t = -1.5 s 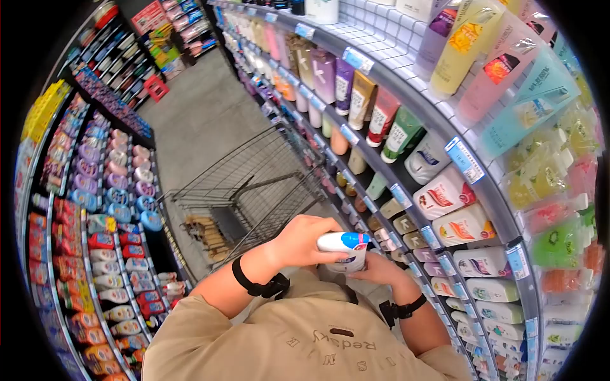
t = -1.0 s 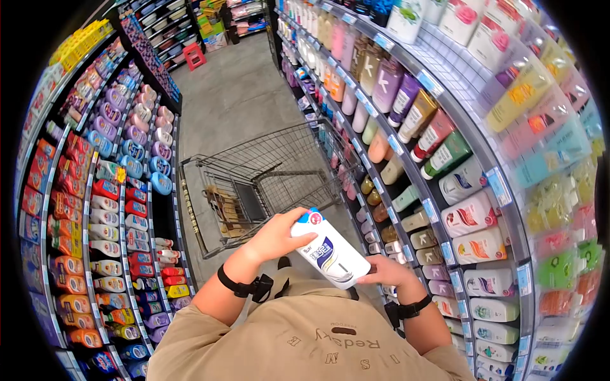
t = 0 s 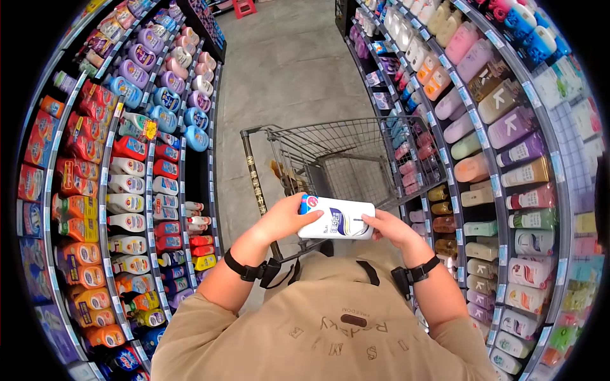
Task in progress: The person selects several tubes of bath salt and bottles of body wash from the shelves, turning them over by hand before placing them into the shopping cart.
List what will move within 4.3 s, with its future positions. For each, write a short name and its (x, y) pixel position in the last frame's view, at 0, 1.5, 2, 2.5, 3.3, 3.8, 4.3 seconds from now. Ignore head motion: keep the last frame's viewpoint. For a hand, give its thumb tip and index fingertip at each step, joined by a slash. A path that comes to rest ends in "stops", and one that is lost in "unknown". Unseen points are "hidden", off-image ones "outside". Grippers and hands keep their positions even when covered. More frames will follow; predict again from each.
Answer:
left hand: (322, 211)/(313, 206) (344, 207)/(333, 207) (331, 185)/(327, 182) (309, 204)/(308, 197) (443, 238)/(444, 232) (524, 276)/(537, 268) (532, 274)/(540, 260)
right hand: (362, 212)/(358, 219) (346, 210)/(342, 212) (378, 187)/(373, 189) (426, 230)/(422, 224) (465, 318)/(466, 311) (517, 321)/(533, 308) (525, 316)/(543, 300)

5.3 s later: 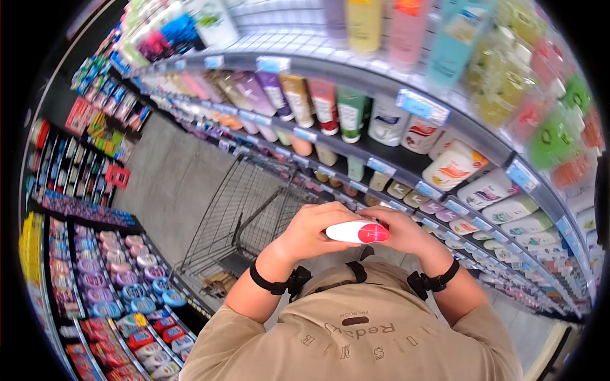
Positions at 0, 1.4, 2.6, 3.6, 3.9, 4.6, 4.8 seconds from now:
white body wash bottle with red cap: (356, 232) (213, 286) (251, 252) (249, 259) stops
left hand: (355, 244)/(360, 220) (192, 291)/(195, 291) (251, 254)/(248, 259) (210, 286)/(209, 284) (215, 296)/(215, 293) (246, 256)/(248, 253) (280, 240)/(281, 235)
right hand: (369, 238)/(360, 213) (212, 266)/(228, 275) (251, 259)/(256, 257) (254, 235)/(256, 236) (294, 247)/(291, 245) (370, 271)/(367, 265) (408, 270)/(405, 264)

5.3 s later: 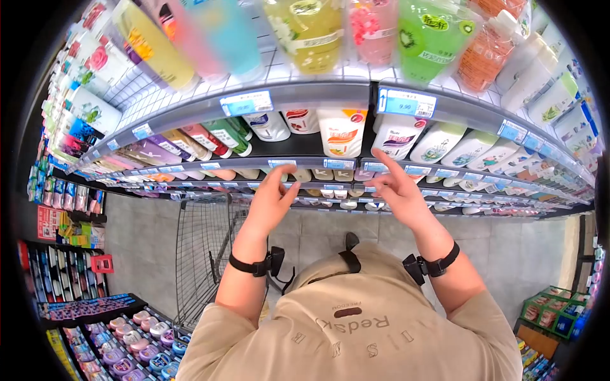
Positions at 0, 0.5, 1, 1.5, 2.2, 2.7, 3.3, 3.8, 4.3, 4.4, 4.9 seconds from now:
white body wash bottle with yellow cap: (342, 131) (347, 132) (332, 154) (253, 246) (211, 326) (216, 322) (206, 287) (217, 281) (218, 284) stops
left hand: (296, 183)/(293, 168) (346, 129)/(321, 108) (338, 159)/(328, 145) (237, 251)/(227, 245) (190, 333)/(198, 331) (200, 327)/(204, 329) (199, 288)/(201, 294) (216, 283)/(217, 290) (217, 289)/(220, 295) (214, 292)/(217, 296) (201, 331)/(200, 329)
right hand: (378, 184)/(377, 149) (374, 162)/(373, 119) (372, 184)/(359, 143) (277, 250)/(279, 226) (207, 304)/(218, 309) (214, 303)/(222, 300) (210, 285)/(216, 282) (216, 291)/(223, 288) (217, 281)/(225, 278) (219, 279)/(226, 276) (211, 281)/(215, 280)

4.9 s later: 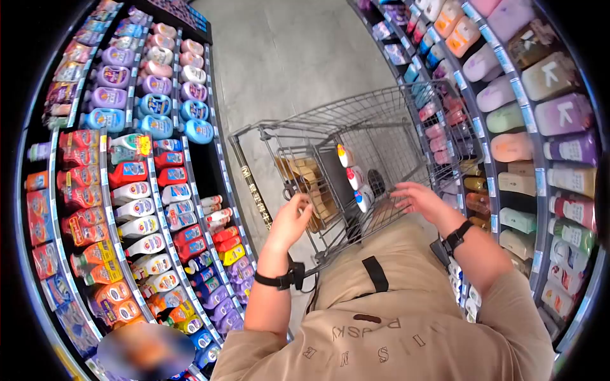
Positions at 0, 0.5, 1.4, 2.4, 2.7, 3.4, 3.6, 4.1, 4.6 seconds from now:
white body wash bottle with purple cap: (538, 335) (538, 335) (538, 335) (535, 333) (531, 343) (499, 311) (473, 293) (387, 258) (367, 206)
left hand: (313, 204)/(308, 196) (343, 225)/(342, 219) (510, 313)/(514, 304) (535, 340)/(542, 330) (528, 351)/(539, 346) (507, 343)/(518, 329) (485, 324)/(495, 301) (368, 256)/(355, 237) (345, 195)/(337, 194)
right hand: (403, 188)/(395, 184) (452, 268)/(449, 260) (499, 359)/(509, 348) (518, 367)/(534, 357) (515, 368)/(530, 357) (489, 325)/(498, 307) (469, 309)/(471, 295) (407, 261)/(405, 265) (391, 184)/(384, 195)

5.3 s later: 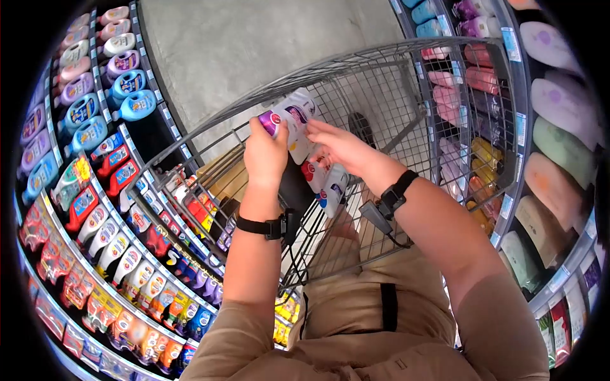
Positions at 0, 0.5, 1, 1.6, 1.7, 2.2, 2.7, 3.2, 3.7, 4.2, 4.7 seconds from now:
white body wash bottle with blue cap: (333, 190) (333, 190) (332, 189) (333, 189) (334, 196) (300, 322) outside outside (494, 380) (515, 368) (525, 356)
left hand: (286, 121)/(265, 122) (291, 106)/(272, 108) (322, 196)/(309, 195) (335, 202)/(324, 213) (330, 214)/(319, 215) (279, 336)/(269, 326) outside/(350, 377) outside (491, 376)/(504, 371) (518, 361)/(528, 360) (523, 346)/(534, 339)
right hand: (311, 133)/(312, 121) (329, 135)/(326, 129) (334, 186)/(333, 187) (331, 200)/(331, 188) (333, 200)/(337, 178) (341, 291)/(345, 267) (368, 377)/(372, 354) (436, 372)/(431, 358) (485, 362)/(500, 352) (513, 342)/(522, 335) (515, 331)/(525, 323)

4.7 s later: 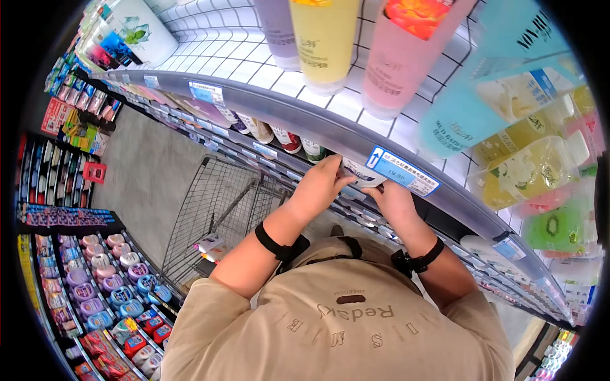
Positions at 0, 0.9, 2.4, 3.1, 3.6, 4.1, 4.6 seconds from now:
white body wash bottle with blue cap: (362, 172) (359, 154) stops
white body wash bottle with red cap: (224, 260) (224, 260) (224, 260) (224, 255) (203, 272) (203, 291) (221, 289)
left hand: (350, 178)/(343, 161) (219, 257)/(217, 244) (214, 273)/(216, 276) (226, 258)/(228, 264) (193, 282)/(196, 278) (186, 293)/(184, 280) (208, 294)/(205, 276)
right hand: (361, 190)/(370, 173) (355, 186)/(369, 175) (220, 267)/(223, 261) (235, 260)/(240, 256) (210, 266)/(214, 255) (204, 282)/(222, 285) (239, 308)/(243, 289)

